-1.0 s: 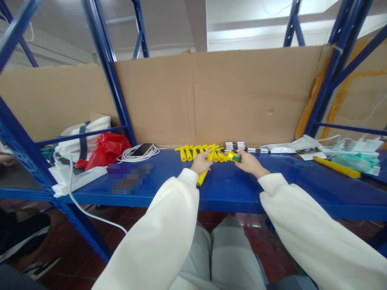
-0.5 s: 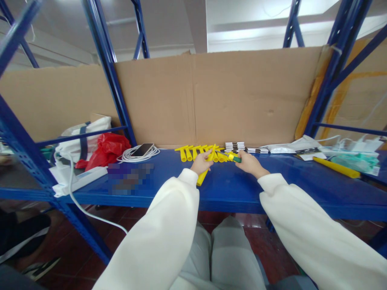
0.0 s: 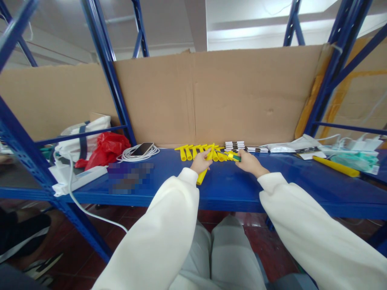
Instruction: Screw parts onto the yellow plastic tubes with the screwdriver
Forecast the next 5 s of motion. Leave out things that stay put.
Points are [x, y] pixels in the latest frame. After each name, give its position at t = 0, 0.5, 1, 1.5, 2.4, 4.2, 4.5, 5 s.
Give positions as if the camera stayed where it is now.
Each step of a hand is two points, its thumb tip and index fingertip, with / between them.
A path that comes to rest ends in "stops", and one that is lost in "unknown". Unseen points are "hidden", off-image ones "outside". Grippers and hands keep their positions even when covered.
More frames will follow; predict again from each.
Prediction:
green and yellow screwdriver: [233, 156] [228, 166] [231, 168] stops
yellow plastic scraper handle: [206, 166] [209, 166] [213, 165] [214, 165] [213, 165] [232, 157] [214, 153] [209, 160]
left hand: [213, 162]/[210, 147] [216, 162]/[217, 148] [219, 165]/[228, 151] [220, 164]/[225, 150] [221, 164]/[223, 149] [237, 151]/[240, 148] [221, 150]/[224, 134] [210, 162]/[223, 157]
right hand: [237, 162]/[236, 156] [230, 168]/[228, 167] [226, 154]/[225, 155] [227, 153]/[226, 156] [229, 153]/[227, 154] [250, 154]/[246, 154] [239, 162]/[236, 164] [229, 160]/[230, 163]

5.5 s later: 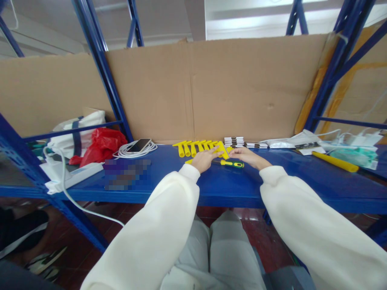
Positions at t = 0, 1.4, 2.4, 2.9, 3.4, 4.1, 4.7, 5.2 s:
yellow plastic scraper handle: [207, 156] [208, 157] [208, 158] [208, 157] [210, 157] [213, 151] [209, 141] [177, 148]
small yellow clamp plate: [224, 151] hidden [226, 154] [239, 135] [232, 150] [235, 152] [238, 154] [238, 154]
left hand: [209, 157]/[223, 153] [209, 159]/[222, 153] [213, 159]/[222, 155] [211, 158]/[222, 152] [211, 158]/[220, 152] [212, 156]/[219, 144] [204, 148]/[205, 138] [180, 150]/[178, 148]
right hand: [227, 156]/[228, 157] [248, 150]/[254, 149] [230, 152]/[219, 148] [239, 142]/[237, 139] [231, 149]/[232, 145] [224, 148]/[221, 142] [241, 137]/[242, 137] [235, 145]/[235, 144]

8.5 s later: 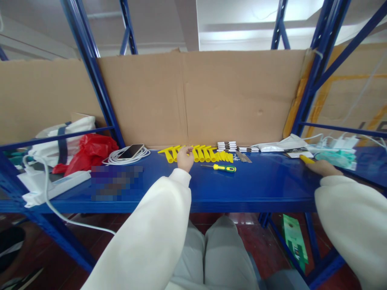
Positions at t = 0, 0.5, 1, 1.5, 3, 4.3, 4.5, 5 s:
yellow plastic scraper handle: [313, 164] [313, 160] [287, 135] [211, 134] [180, 148] [191, 152] [192, 154] [194, 157]
black and white cardboard blade sleeve: [298, 153] [295, 152] [271, 122] [195, 126] [201, 148] [257, 147] hidden hidden
left hand: [188, 153]/[194, 149] [191, 153]/[197, 149] [195, 150]/[196, 145] [187, 141]/[177, 136] [187, 138]/[192, 143] [196, 153]/[192, 144] stops
right hand: [301, 160]/[309, 162] [305, 158]/[311, 162] [288, 141]/[290, 136] [214, 138]/[212, 132] [210, 148]/[213, 152] [257, 142]/[258, 140] [251, 145]/[251, 143] [227, 153]/[229, 155]

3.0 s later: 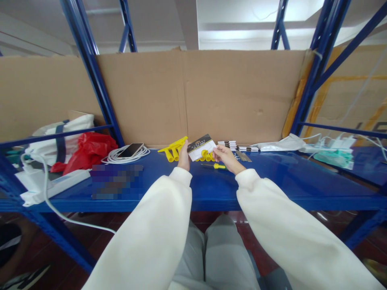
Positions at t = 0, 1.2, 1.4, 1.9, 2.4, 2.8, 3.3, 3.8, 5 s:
green and yellow screwdriver: [221, 167] [221, 167] [221, 167] [221, 167] [224, 163] [225, 154] stops
yellow plastic scraper handle: [180, 147] [193, 152] [194, 154] [195, 156] [196, 162] [196, 164] stops
black and white cardboard blade sleeve: [201, 147] [257, 146] hidden hidden hidden hidden hidden hidden hidden
left hand: [187, 137]/[192, 142] [196, 152]/[191, 143] [199, 152]/[194, 144] [199, 153]/[193, 144] [202, 156]/[203, 151] [202, 159]/[201, 156] [202, 161]/[202, 156] [202, 160]/[201, 157] [205, 162]/[204, 159]
right hand: [210, 147]/[213, 152] [256, 142]/[257, 139] [250, 144]/[251, 143] [227, 153]/[229, 155] [226, 164]/[223, 161] [227, 157]/[226, 152] stops

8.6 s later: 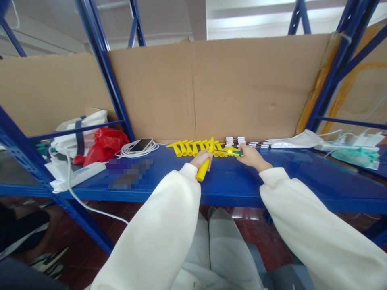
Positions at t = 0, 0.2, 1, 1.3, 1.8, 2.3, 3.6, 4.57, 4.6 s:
green and yellow screwdriver: [234, 152] [234, 153] [234, 154] [234, 153] [234, 154] [234, 154] [232, 159] [227, 162] [227, 162]
left hand: [213, 159]/[212, 156] [212, 159]/[212, 156] [211, 159]/[215, 156] [212, 159]/[213, 155] [212, 159]/[214, 155] [212, 159]/[212, 155] [214, 159]/[213, 155] [218, 163]/[220, 159] [218, 163]/[221, 159]
right hand: [238, 156]/[237, 151] [238, 156]/[237, 152] [239, 157]/[236, 152] [237, 156]/[236, 153] [238, 157]/[236, 153] [237, 158]/[235, 154] [235, 162]/[230, 158] [226, 152]/[223, 153] [226, 152]/[224, 153]

